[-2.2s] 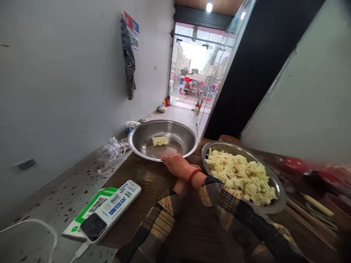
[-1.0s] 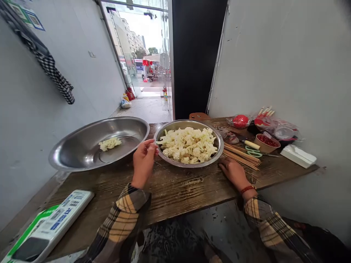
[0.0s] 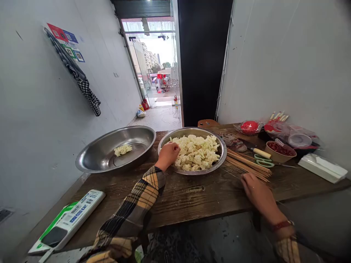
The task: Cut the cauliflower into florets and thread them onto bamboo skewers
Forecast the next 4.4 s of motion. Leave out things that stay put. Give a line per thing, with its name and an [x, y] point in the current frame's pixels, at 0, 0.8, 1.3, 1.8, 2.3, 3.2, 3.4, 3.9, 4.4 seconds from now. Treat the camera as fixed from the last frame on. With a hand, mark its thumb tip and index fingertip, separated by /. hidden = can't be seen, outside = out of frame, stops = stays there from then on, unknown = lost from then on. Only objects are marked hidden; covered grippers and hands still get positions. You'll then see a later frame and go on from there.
bamboo skewer: [237, 178] [209, 174] [199, 173] [185, 175] [183, 175] [183, 175] [181, 175] [180, 173] [179, 169]
flat fan-shaped cauliflower floret: hidden [174, 157] [174, 156] [170, 160] [172, 162] [173, 163] [173, 164] [173, 163] [174, 166]
left hand: [179, 149]/[179, 150] [171, 148]/[171, 151] [174, 158]/[175, 153] [169, 159]/[171, 158] [171, 160]/[172, 157] [171, 161]/[173, 159] [172, 161]/[174, 160] [172, 161]/[174, 162] [175, 164]/[176, 165]
right hand: [241, 180]/[241, 182] [211, 183]/[207, 178] [200, 183]/[197, 176] [188, 181]/[182, 173] [187, 182]/[180, 172] [186, 182]/[180, 173] [185, 181]/[179, 173] [183, 180]/[177, 172] [181, 173]/[176, 168]

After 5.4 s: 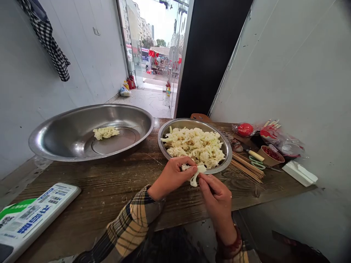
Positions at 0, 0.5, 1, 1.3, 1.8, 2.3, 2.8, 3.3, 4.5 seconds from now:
bamboo skewer: [200, 175] [229, 181] [222, 180] [207, 180] [199, 174] [199, 174] [200, 173] [211, 174] [231, 204]
flat fan-shaped cauliflower floret: [195, 173] [225, 173] [217, 174] [202, 176] [194, 169] [194, 170] [195, 169] [207, 168] [225, 199]
small round cauliflower floret: hidden hidden [189, 151] [178, 144] [187, 146] [189, 147] [180, 174] [180, 204] [180, 204]
left hand: [198, 168]/[197, 172] [188, 156]/[191, 155] [189, 151]/[189, 153] [182, 144]/[183, 134] [188, 147]/[186, 142] [188, 147]/[188, 144] [196, 152]/[195, 145] [181, 158]/[182, 157] [174, 206]/[183, 205]
right hand: [202, 180]/[196, 175] [232, 181]/[229, 175] [224, 182]/[220, 177] [210, 183]/[205, 178] [200, 176]/[195, 172] [201, 176]/[196, 173] [201, 174]/[196, 171] [213, 175]/[210, 170] [235, 213]/[227, 200]

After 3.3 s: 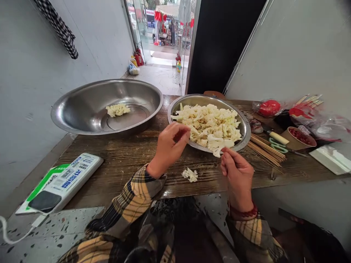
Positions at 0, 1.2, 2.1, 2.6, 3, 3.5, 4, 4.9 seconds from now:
bamboo skewer: [223, 152] [243, 182] [235, 188] [219, 165] [215, 145] [212, 144] stops
flat fan-shaped cauliflower floret: [219, 146] [237, 177] [229, 184] [212, 161] [210, 142] stops
small round cauliflower floret: [190, 175] [190, 175] [189, 151] [205, 132] [204, 117] [199, 116] [199, 119] [200, 121]
left hand: [190, 134]/[192, 134] [183, 179]/[192, 179] [188, 161]/[184, 156] [206, 138]/[201, 138] [203, 119]/[201, 120] [201, 119]/[195, 119] [200, 120]/[195, 119] [203, 124]/[200, 124]
right hand: [226, 154]/[222, 149] [246, 191]/[239, 179] [238, 200]/[231, 188] [222, 170]/[215, 164] [217, 148]/[212, 144] [214, 147]/[208, 143] stops

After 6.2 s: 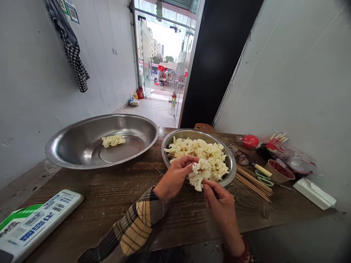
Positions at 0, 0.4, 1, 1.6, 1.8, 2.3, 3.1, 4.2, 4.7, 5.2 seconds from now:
bamboo skewer: [203, 184] [205, 190] [209, 193] [222, 190] [226, 190] [222, 192] [205, 194] [206, 190] [201, 193] [202, 192]
flat fan-shaped cauliflower floret: [199, 180] [200, 184] [203, 190] [217, 187] [220, 185] [216, 188] [198, 191] [199, 188] [195, 191] [195, 190]
small round cauliflower floret: [201, 167] [205, 171] [208, 178] [222, 175] [226, 175] [221, 177] [203, 179] [203, 176] [199, 179] [199, 177]
left hand: [199, 165]/[199, 163] [202, 169]/[202, 169] [207, 175]/[206, 180] [192, 158]/[195, 158] [180, 153]/[182, 152] [186, 166]/[188, 169] [187, 155]/[188, 156] [196, 170]/[198, 157] [189, 157]/[188, 150] [190, 158]/[189, 158]
right hand: [205, 186]/[199, 182] [208, 196]/[203, 188] [210, 198]/[207, 193] [221, 190]/[218, 186] [226, 189]/[223, 184] [222, 192]/[218, 188] [206, 195]/[201, 193] [207, 191]/[202, 189] [202, 195]/[198, 191] [202, 193]/[198, 190]

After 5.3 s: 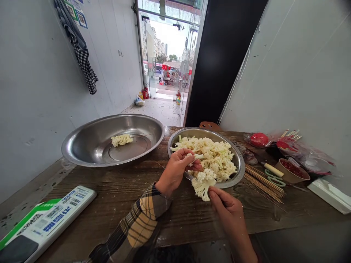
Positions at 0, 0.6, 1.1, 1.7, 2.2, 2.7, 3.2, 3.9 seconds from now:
slender cauliflower floret: [194, 157] [196, 160] [199, 164] [198, 160] [198, 159] [198, 161] [200, 162] [202, 165]
left hand: [197, 155]/[194, 156] [198, 158]/[196, 159] [203, 163]/[201, 164] [201, 159]/[198, 160] [201, 159]/[198, 159] [202, 160]/[199, 161] [202, 162]/[199, 162] [206, 164]/[205, 166]

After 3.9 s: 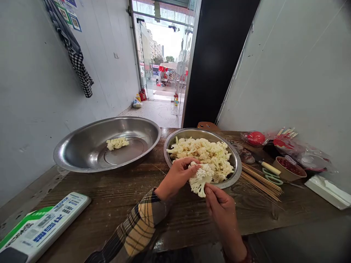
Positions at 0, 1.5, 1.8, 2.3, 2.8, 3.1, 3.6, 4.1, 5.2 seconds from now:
bamboo skewer: [205, 188] [234, 194] [232, 195] [226, 196] [217, 196] stops
flat fan-shaped cauliflower floret: [199, 185] [227, 187] [226, 188] [219, 192] [210, 193] stops
small round cauliflower floret: [203, 175] [232, 178] [230, 178] [223, 181] [213, 182] stops
slender cauliflower floret: [198, 167] [226, 171] [224, 171] [217, 175] [206, 177] stops
stemmed cauliflower floret: hidden hidden hidden [200, 154] [206, 158] [204, 159] [205, 160] [207, 162] [209, 162]
left hand: [201, 166]/[201, 168] [187, 162]/[190, 162] [188, 165]/[188, 164] [201, 153]/[198, 150] [205, 162]/[203, 157] [204, 162]/[200, 160] [201, 161]/[201, 159] [201, 163]/[200, 162] [202, 166]/[201, 166]
right hand: [206, 189]/[200, 186] [235, 194]/[231, 188] [234, 195]/[229, 190] [229, 198]/[222, 193] [219, 198]/[212, 194] [216, 198]/[210, 194] stops

